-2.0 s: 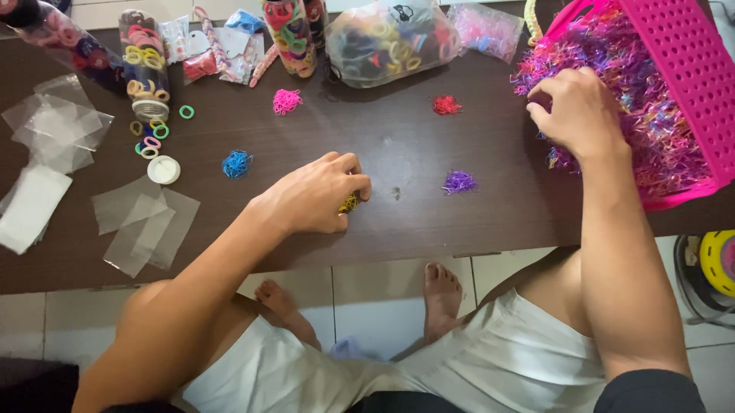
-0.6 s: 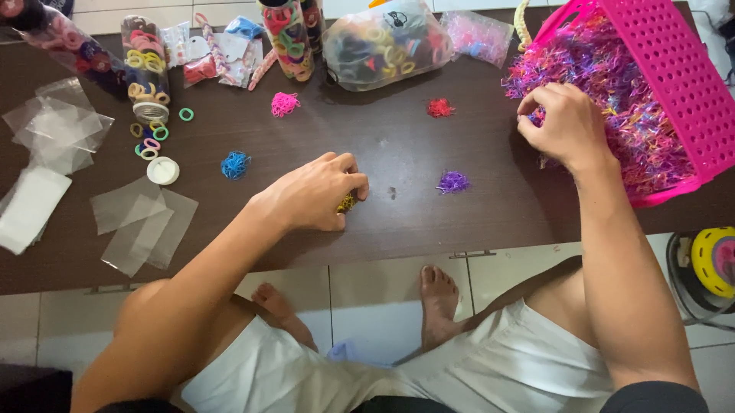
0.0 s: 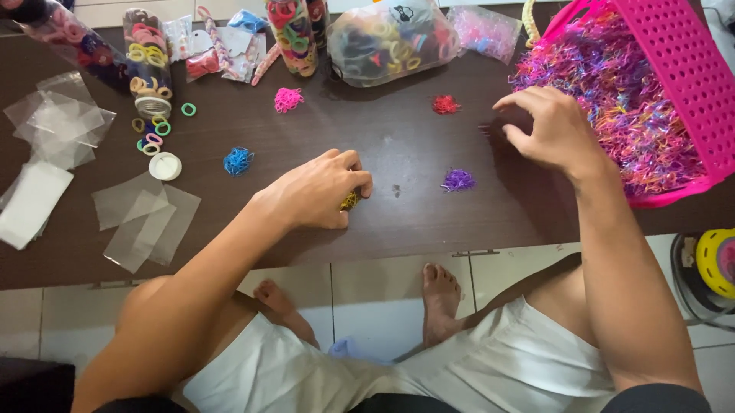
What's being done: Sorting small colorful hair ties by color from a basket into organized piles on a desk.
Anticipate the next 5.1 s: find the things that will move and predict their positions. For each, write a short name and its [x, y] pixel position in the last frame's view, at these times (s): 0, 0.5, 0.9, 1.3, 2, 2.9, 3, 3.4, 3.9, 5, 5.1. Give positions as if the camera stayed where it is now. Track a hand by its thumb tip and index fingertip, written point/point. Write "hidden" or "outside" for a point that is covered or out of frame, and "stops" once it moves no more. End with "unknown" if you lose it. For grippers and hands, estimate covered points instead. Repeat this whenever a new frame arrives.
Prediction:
left hand: [338, 214]/[361, 195] [340, 218]/[360, 196] [339, 220]/[360, 197] [340, 220]/[360, 197] [342, 210]/[357, 200] [351, 219]/[357, 200] stops
right hand: [512, 127]/[502, 106] [493, 140]/[492, 134] [491, 143]/[497, 138] [486, 145]/[483, 137] [546, 104]/[531, 101] [555, 100]/[552, 98] [544, 99]/[540, 94] [544, 95]/[548, 82] [533, 65]/[527, 59] [531, 53]/[529, 51] [518, 56]/[528, 51]

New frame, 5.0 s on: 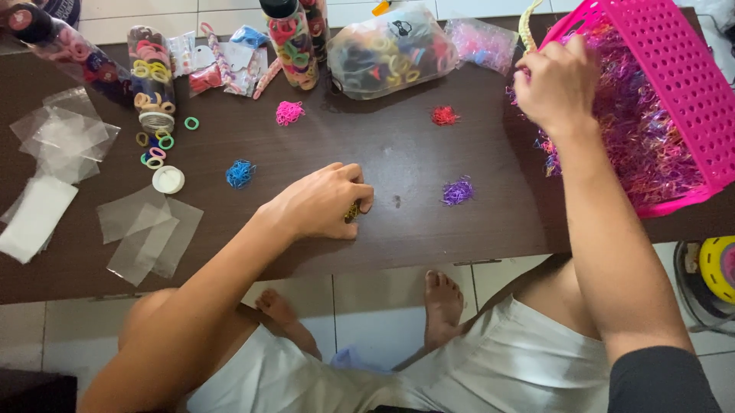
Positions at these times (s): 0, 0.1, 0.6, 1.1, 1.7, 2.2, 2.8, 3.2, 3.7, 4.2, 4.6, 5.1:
small yellow hair tie: hidden hidden hidden hidden hidden hidden hidden hidden hidden [524, 123] [473, 140] [404, 170]
left hand: [350, 228]/[358, 210] [351, 226]/[359, 209] [347, 224]/[365, 193] [344, 226]/[361, 197] [352, 222]/[349, 207] [354, 222]/[350, 206] [354, 223]/[351, 207] [353, 224]/[350, 208] [353, 223]/[348, 206] [353, 223]/[349, 207] [374, 202]/[383, 169] [385, 188]/[375, 186]
right hand: [527, 63]/[526, 61] [515, 66]/[524, 61] [523, 59]/[530, 62] [535, 77]/[535, 72] [534, 114]/[535, 110] [558, 120]/[549, 116] [550, 102]/[550, 101] [550, 107]/[553, 106] [539, 117]/[539, 115] [538, 119]/[532, 114] [479, 147]/[481, 135] [441, 171]/[436, 159]

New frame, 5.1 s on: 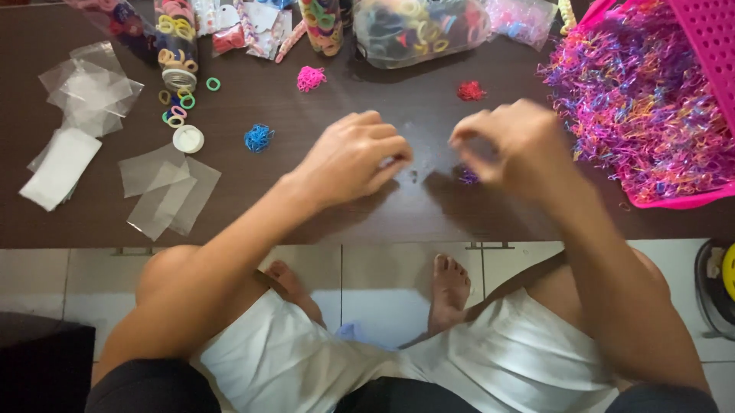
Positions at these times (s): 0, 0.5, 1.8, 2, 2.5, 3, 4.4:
small yellow hair tie: [426, 146] [352, 171] hidden hidden hidden hidden hidden
left hand: [406, 163]/[395, 161] [351, 173]/[351, 174] [308, 125]/[312, 126] [239, 130]/[249, 121] [290, 135]/[279, 125] [316, 158]/[307, 150] [390, 125]/[394, 118]
right hand: [465, 150]/[462, 137] [586, 125]/[575, 108] [431, 163]/[428, 132] [457, 141]/[450, 119] [587, 78]/[572, 69] [574, 97]/[568, 85] [440, 148]/[441, 143]

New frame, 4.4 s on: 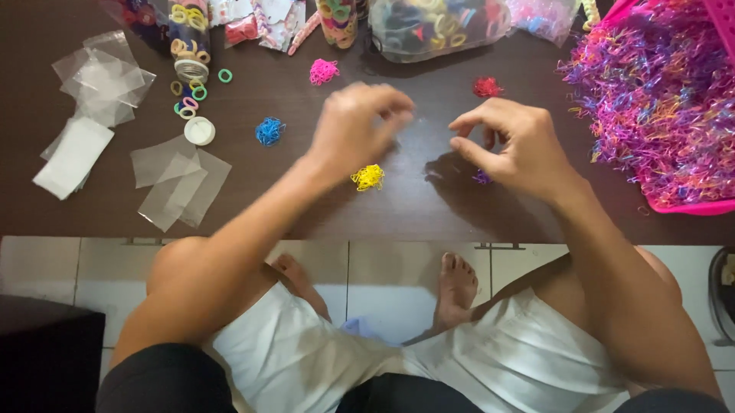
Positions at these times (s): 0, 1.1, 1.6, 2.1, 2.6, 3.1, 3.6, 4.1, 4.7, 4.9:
left hand: [405, 116]/[409, 108] [363, 118]/[347, 111] [368, 141]/[345, 137] stops
right hand: [456, 140]/[457, 135] [618, 69]/[611, 65] [573, 100]/[573, 96] [568, 95]/[572, 89] [505, 81]/[506, 76] [507, 70]/[502, 61] [463, 94]/[470, 74] [493, 114]/[499, 62] [463, 91]/[458, 74] [470, 83]/[469, 75]

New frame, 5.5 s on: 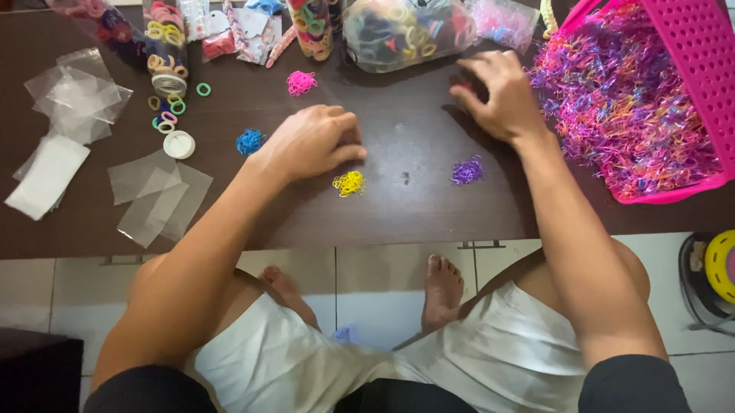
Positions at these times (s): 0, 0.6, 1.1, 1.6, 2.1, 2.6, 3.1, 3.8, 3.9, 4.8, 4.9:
small purple hair tie: hidden hidden hidden hidden [476, 134] [481, 138] [467, 153] hidden hidden hidden hidden
left hand: [361, 153]/[349, 140] [375, 199]/[361, 180] [375, 201]/[360, 182] [375, 201]/[360, 182] [376, 203]/[360, 183] [374, 201]/[359, 182] [373, 201]/[359, 183] [364, 183]/[364, 176] [362, 183]/[363, 177] [368, 183]/[364, 174] [373, 173]/[368, 164]
right hand: [450, 88]/[462, 59] [555, 92]/[552, 86] [544, 90]/[550, 86] [523, 102]/[525, 99] [498, 139]/[483, 131] [502, 138]/[488, 135] [485, 158]/[472, 154] [463, 164]/[461, 158] [503, 134]/[491, 126] [505, 113]/[501, 113] [462, 137]/[460, 136]

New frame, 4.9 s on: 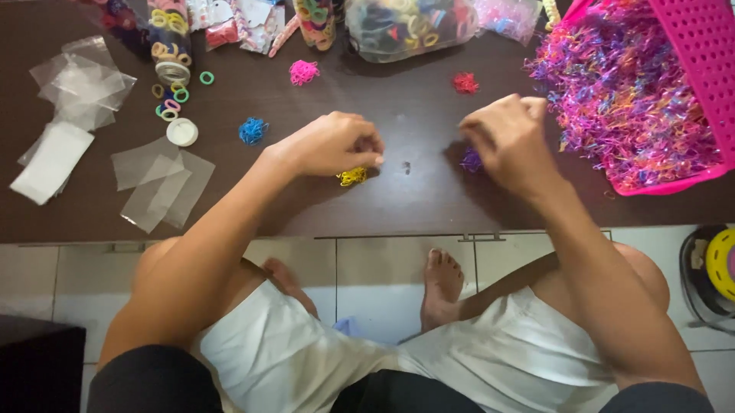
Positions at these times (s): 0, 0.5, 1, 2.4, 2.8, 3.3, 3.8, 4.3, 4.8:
small yellow hair tie: hidden [400, 144] [359, 167] hidden hidden hidden hidden hidden hidden
small blue hair tie: hidden hidden hidden hidden hidden hidden hidden [465, 117] [349, 125]
left hand: [377, 163]/[373, 154] [400, 151]/[396, 144] [347, 166]/[357, 159] [360, 176]/[364, 176] [358, 174]/[365, 172] [364, 176]/[369, 166] [363, 174]/[368, 165] [403, 155]/[403, 126] [372, 140]/[365, 140]
right hand: [466, 129]/[463, 127] [399, 149]/[409, 140] [432, 119]/[436, 111] [569, 96]/[565, 87] [566, 98]/[564, 96] [562, 96]/[562, 98] [566, 89]/[567, 87] [470, 127]/[472, 113] [431, 153]/[429, 133]

